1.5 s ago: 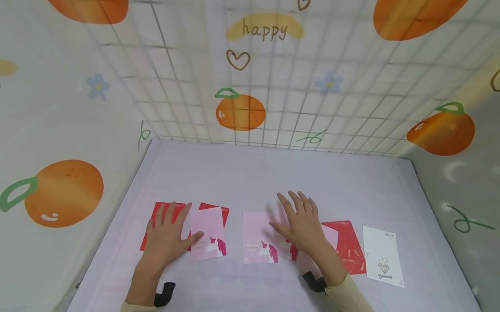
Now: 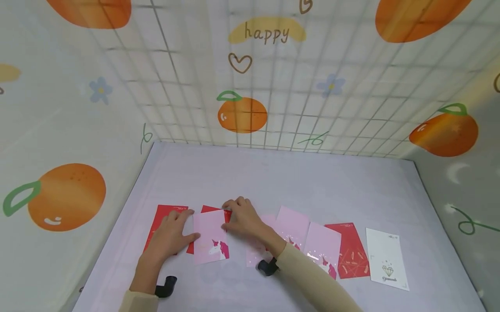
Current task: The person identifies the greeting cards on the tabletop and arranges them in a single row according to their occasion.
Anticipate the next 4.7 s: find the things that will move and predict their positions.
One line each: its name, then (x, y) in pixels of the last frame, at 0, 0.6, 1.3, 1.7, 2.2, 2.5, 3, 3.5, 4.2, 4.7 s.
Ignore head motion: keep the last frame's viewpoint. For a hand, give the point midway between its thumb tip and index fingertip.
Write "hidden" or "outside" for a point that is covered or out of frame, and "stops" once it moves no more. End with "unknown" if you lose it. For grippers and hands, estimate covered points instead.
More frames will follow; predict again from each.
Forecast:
pink unicorn greeting card: (211, 236) (211, 236) (210, 236) (210, 236) (210, 235) (210, 235) (216, 229) (226, 227) (232, 227) (233, 227)
left hand: (194, 225) (195, 225) (198, 227) (198, 228) (198, 226) (197, 225) (203, 220) (213, 217) (218, 217) (220, 218)
right hand: (221, 216) (221, 217) (221, 217) (222, 216) (222, 216) (222, 215) (233, 213) (243, 221) (246, 230) (248, 230)

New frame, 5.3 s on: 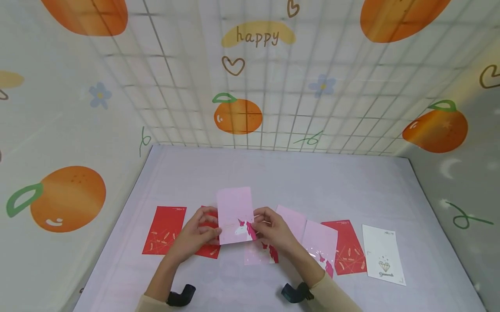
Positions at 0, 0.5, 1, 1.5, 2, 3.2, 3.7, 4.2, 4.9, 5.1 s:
pink unicorn greeting card: (237, 215) (239, 212) (237, 211) (229, 201) (214, 183) (181, 165) (181, 168) stops
left hand: (219, 220) (221, 222) (220, 221) (211, 212) (197, 192) (165, 173) stops
right hand: (251, 220) (253, 217) (251, 216) (243, 207) (228, 189) (195, 176) (193, 179) stops

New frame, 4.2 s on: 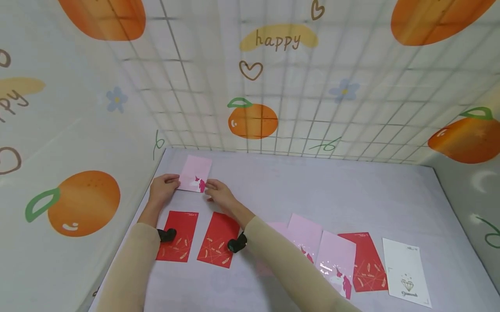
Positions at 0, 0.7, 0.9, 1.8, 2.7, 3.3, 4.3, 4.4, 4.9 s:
left hand: (178, 178) (178, 180) (177, 180) (199, 185) (233, 220) (243, 226) (256, 228) (256, 229) (258, 231)
right hand: (205, 185) (205, 185) (206, 185) (223, 196) (268, 224) (275, 232) (282, 228) stops

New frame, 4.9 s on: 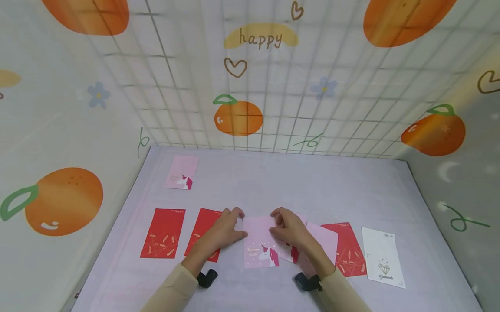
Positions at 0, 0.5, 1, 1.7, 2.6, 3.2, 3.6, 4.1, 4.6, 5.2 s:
pink unicorn greeting card: (260, 242) (260, 242) (260, 243) (260, 243) (262, 234) (262, 231) (261, 227) (256, 218) (255, 216) (252, 211)
left hand: (245, 226) (245, 229) (245, 230) (245, 230) (248, 230) (247, 235) (246, 232) (241, 224) (240, 222) (236, 214)
right hand: (268, 222) (270, 221) (272, 221) (270, 220) (275, 212) (277, 211) (277, 208) (272, 218) (270, 221) (267, 217)

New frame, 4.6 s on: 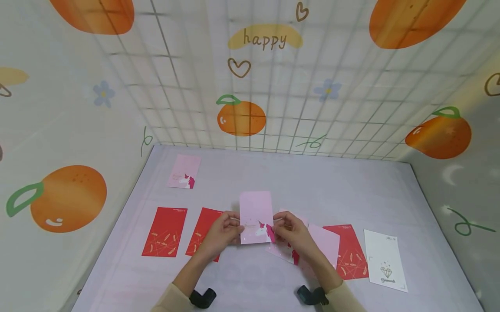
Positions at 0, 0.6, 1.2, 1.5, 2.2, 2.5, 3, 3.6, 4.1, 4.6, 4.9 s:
pink unicorn greeting card: (256, 217) (254, 211) (238, 196) (228, 187) (212, 172) stops
left hand: (241, 222) (237, 215) (223, 199) (213, 190) (197, 174) (195, 174) (196, 175) (196, 175) (195, 175) (200, 173) (210, 177)
right hand: (271, 222) (268, 217) (252, 204) (241, 195) (223, 180) (221, 179) (221, 181) (220, 181) (220, 182) (224, 180) (233, 184)

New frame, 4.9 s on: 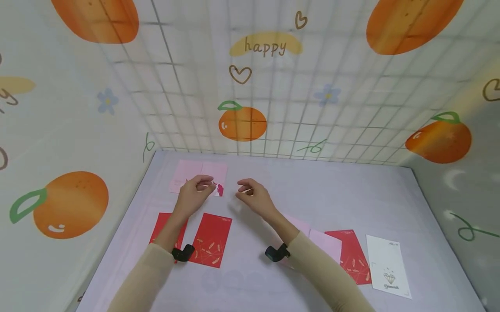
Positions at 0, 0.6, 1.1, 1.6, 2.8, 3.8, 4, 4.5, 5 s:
pink unicorn greeting card: (299, 228) (299, 228) (299, 228) (299, 228) (299, 228) (299, 228) (299, 228) (297, 235) (297, 238)
left hand: (212, 183) (231, 201) (240, 209) (253, 212) (277, 217) (279, 222) stops
right hand: (235, 189) (254, 204) (267, 211) (286, 216) (304, 229) stops

